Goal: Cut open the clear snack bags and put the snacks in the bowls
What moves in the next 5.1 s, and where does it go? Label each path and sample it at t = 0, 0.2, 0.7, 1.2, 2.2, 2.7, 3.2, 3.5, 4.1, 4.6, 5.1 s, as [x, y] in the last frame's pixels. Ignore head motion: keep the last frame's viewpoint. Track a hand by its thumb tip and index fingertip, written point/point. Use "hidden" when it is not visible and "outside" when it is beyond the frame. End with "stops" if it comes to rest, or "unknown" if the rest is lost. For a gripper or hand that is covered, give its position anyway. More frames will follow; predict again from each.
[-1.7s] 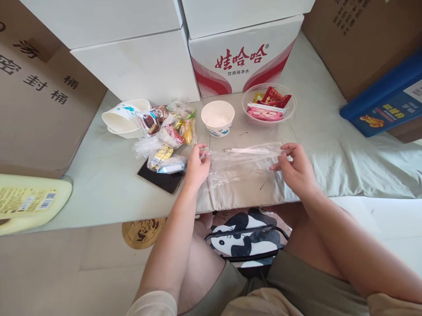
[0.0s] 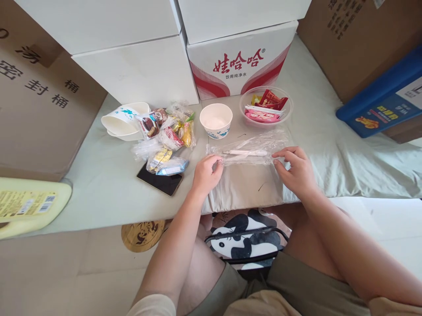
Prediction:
empty clear plastic bag: [248, 150] [249, 150] [250, 151] [250, 151] [250, 152] [247, 164] [245, 177] [244, 176] [236, 169] [236, 171] [240, 175]
left hand: [220, 162]/[225, 164] [219, 162]/[223, 164] [223, 165]/[227, 169] [226, 166]/[229, 171] [216, 160]/[218, 158] [212, 159]/[212, 157] [212, 166]/[215, 158] [228, 171]/[225, 164] [235, 163]/[233, 162] [228, 162]/[225, 161] [228, 167]/[228, 166]
right hand: [276, 161]/[271, 159] [277, 160]/[273, 160] [277, 162]/[273, 164] [275, 163]/[271, 165] [285, 155]/[282, 157] [282, 156]/[281, 149] [274, 176]/[261, 159] [251, 182]/[244, 167] [238, 169]/[239, 166] [245, 165]/[244, 162] [245, 163]/[246, 148]

